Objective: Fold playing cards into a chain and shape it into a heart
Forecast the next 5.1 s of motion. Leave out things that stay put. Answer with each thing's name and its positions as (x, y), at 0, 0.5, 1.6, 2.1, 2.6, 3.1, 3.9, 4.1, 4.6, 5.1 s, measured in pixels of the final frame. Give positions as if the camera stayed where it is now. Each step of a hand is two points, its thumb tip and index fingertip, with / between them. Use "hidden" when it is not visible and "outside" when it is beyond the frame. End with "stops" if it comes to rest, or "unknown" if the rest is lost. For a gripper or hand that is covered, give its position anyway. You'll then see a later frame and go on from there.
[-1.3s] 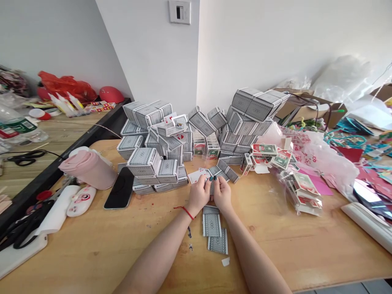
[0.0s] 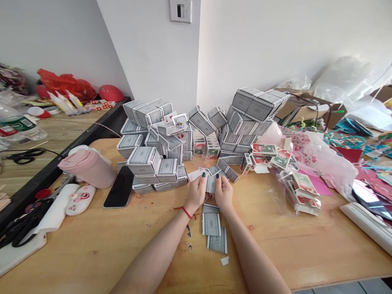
red diamonds playing card: hidden hidden hidden (208, 199) (208, 199) (208, 199) (211, 185) (212, 185) (219, 174) (213, 177)
left hand: (206, 177)/(206, 187) (207, 177)/(205, 191) (209, 179)/(207, 186) (204, 176)/(205, 184) (202, 176)/(204, 183) (208, 183)/(208, 180) (212, 192)/(209, 180) (212, 192)/(210, 178) (206, 192)/(204, 178) (208, 189)/(205, 178)
right hand: (218, 178)/(216, 186) (215, 180)/(214, 188) (216, 179)/(215, 187) (215, 178)/(216, 187) (212, 179)/(211, 187) (217, 176)/(222, 169) (211, 184)/(214, 180) (213, 184)/(215, 184) (225, 176)/(226, 176) (220, 180)/(222, 178)

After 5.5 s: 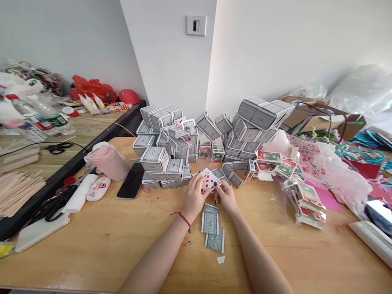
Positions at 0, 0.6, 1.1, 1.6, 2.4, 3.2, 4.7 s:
folded gray-backed playing card: (203, 185) (203, 186) (203, 187) (202, 188) hidden hidden (220, 186)
red diamonds playing card: (209, 180) (212, 187) (212, 189) (210, 188) (210, 187) (210, 187) (213, 188)

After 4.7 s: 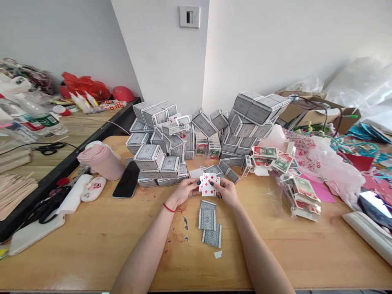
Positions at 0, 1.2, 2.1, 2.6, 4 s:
left hand: (202, 185)/(205, 181) (200, 181)/(199, 187) (200, 178)/(200, 189) (200, 179)/(200, 185) (205, 184)/(200, 192)

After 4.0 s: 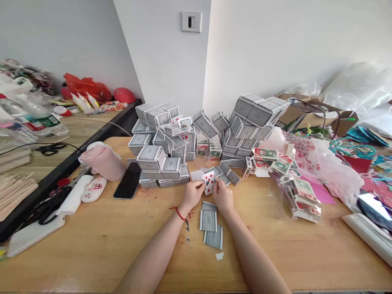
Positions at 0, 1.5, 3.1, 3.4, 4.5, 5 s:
left hand: (206, 185)/(201, 193) (203, 183)/(203, 189) (206, 184)/(204, 190) (205, 184)/(202, 191) (206, 185)/(207, 184) (203, 184)/(204, 180)
right hand: (216, 185)/(214, 181) (216, 183)/(213, 180) (219, 178)/(209, 179) (216, 181)/(209, 183) (216, 183)/(217, 187) (213, 183)/(211, 181)

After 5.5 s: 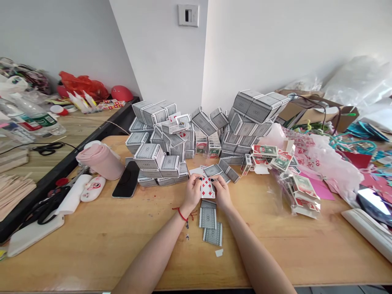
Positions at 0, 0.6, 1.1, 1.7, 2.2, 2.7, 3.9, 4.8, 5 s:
red diamonds playing card: (208, 189) (207, 192) (202, 190) (202, 190) (206, 180) (207, 184) (203, 184) (202, 187) (201, 189)

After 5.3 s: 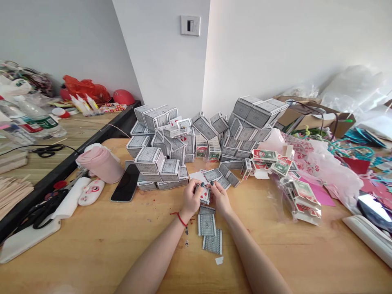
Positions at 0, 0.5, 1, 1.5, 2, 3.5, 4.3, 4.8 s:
red diamonds playing card: (205, 194) (206, 191) (203, 191) (204, 191) (204, 191) (207, 187) (209, 185) (212, 182)
left hand: (203, 187)/(202, 187) (205, 186)/(205, 187) (201, 185)/(203, 188) (202, 185)/(204, 189) (201, 184)/(200, 194) (201, 184)/(204, 179) (202, 184)/(204, 181) (204, 185)/(202, 182)
right hand: (212, 185)/(211, 189) (209, 187)/(210, 190) (206, 190)/(205, 192) (207, 190)/(207, 191) (207, 190)/(206, 193) (212, 187)/(209, 185) (212, 184)/(211, 180) (220, 180)/(217, 176)

